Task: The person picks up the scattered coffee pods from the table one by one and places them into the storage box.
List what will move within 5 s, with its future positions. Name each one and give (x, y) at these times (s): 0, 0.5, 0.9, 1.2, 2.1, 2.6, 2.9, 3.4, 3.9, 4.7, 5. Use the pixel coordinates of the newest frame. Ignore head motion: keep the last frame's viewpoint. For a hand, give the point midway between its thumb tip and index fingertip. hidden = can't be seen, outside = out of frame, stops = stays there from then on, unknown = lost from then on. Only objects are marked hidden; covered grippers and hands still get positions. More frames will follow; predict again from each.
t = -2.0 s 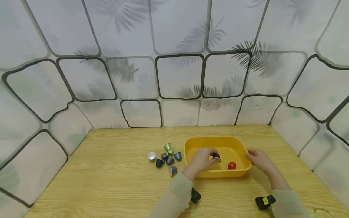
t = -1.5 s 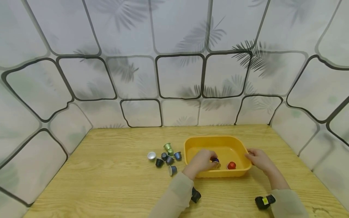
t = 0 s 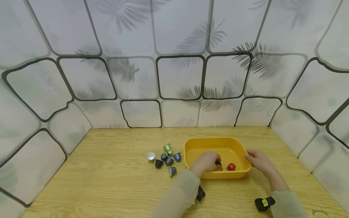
left hand: (220, 166) (219, 167) (220, 167) (220, 167) (219, 167) (220, 167) (220, 166) (221, 158) (219, 153) (205, 148) (197, 147)

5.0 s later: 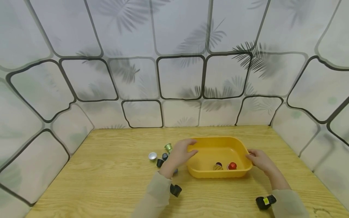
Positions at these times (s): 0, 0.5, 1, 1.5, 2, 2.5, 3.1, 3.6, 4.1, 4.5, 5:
left hand: (198, 146) (185, 145) (177, 145) (169, 149) (158, 151) (152, 151) (147, 151) (148, 152) (153, 153) stops

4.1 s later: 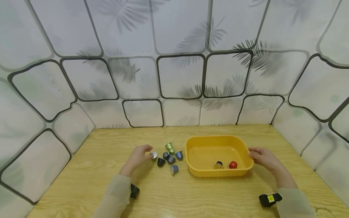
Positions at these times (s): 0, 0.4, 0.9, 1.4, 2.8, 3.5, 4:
silver coffee pod: (154, 155) (154, 155) (154, 155) (154, 155) (153, 153) (156, 151) (164, 148)
left hand: (153, 152) (155, 152) (156, 152) (156, 154) (156, 154) (159, 151) (168, 149)

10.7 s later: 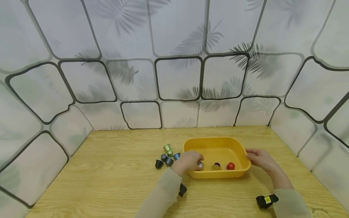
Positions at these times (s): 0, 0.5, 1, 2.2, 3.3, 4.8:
left hand: (201, 164) (202, 162) (205, 160) (189, 157) (179, 162) (176, 170)

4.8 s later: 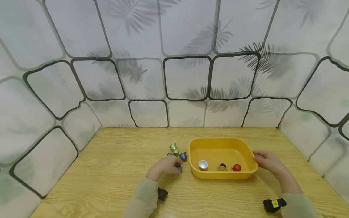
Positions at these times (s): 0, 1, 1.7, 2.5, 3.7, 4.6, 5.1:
blue-gray coffee pod: (179, 170) (178, 169) (180, 167) (180, 159) (193, 159) (197, 156) (200, 154)
left hand: (182, 169) (181, 171) (181, 167) (182, 160) (196, 160) (200, 157) (199, 157)

